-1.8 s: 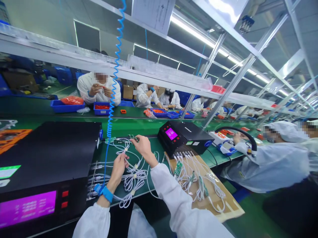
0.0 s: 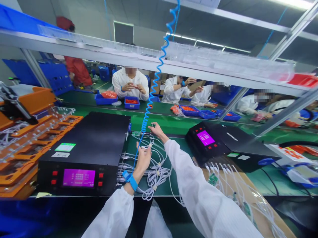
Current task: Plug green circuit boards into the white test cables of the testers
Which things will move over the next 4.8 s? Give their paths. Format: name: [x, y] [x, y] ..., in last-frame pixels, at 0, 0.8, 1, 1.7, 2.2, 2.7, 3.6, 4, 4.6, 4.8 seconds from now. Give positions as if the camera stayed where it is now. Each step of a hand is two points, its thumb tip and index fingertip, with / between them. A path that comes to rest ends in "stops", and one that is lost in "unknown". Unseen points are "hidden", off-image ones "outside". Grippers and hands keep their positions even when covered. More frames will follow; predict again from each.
bunch of green circuit boards: [153, 126] [148, 136] [151, 135] [158, 127] [165, 121] [153, 126] [147, 129] [147, 128] [144, 124] [139, 129]
right hand: [148, 126]/[150, 125] [150, 137]/[144, 134] [153, 137]/[148, 134] [155, 125]/[155, 126] [159, 116]/[163, 122] [150, 120]/[153, 123] [147, 125]/[148, 124] [145, 122]/[148, 123] [139, 125]/[142, 124] [136, 132]/[138, 129]

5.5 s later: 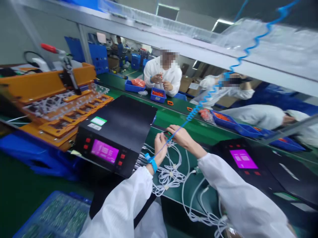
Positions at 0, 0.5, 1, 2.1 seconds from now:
bunch of green circuit boards: [169, 131] [179, 128] [191, 126] [222, 196]
left hand: [162, 133]/[166, 138] [174, 137]/[176, 139] [171, 143]/[174, 149] [214, 203]/[209, 187]
right hand: [168, 134]/[165, 133] [174, 125]/[177, 130] [186, 116]/[190, 123] [203, 183]/[212, 173]

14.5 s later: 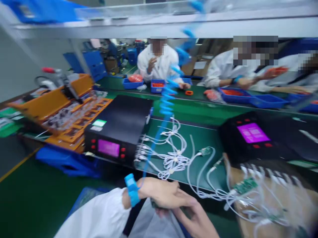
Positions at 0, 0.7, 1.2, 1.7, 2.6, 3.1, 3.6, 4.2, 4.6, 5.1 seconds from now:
bunch of green circuit boards: [158, 206] [191, 138] [172, 106] [167, 103] [167, 102] [168, 101] [169, 101] [170, 102] [169, 100] [177, 107]
left hand: [199, 210]/[181, 199] [206, 142]/[199, 146] [179, 109]/[175, 107] [175, 105]/[170, 103] [172, 106]/[168, 104] [174, 105]/[169, 104] [178, 105]/[170, 104] [175, 106]/[170, 103] [172, 102]/[168, 97] [175, 110]/[178, 107]

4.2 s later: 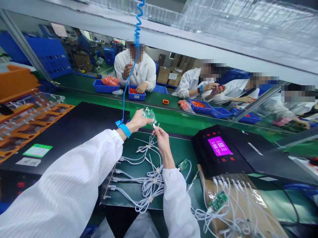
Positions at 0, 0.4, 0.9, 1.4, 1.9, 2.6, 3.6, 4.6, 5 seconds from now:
bunch of green circuit boards: [149, 116] [148, 112] [156, 121] [158, 124] [159, 126] [159, 126] [157, 126] [142, 123] [145, 122]
left hand: [154, 120]/[149, 117] [151, 115]/[148, 110] [155, 124]/[158, 122] [154, 126]/[161, 124] [153, 128]/[162, 125] [159, 127]/[157, 131] [156, 128]/[154, 130] [149, 123]/[148, 119] [152, 125]/[146, 120]
right hand: [155, 127]/[153, 128] [158, 127]/[157, 126] [158, 128]/[156, 127] [158, 128]/[155, 129] [158, 129]/[156, 130] [163, 130]/[162, 130] [160, 128]/[158, 129] [156, 147]/[156, 145] [154, 142]/[157, 148]

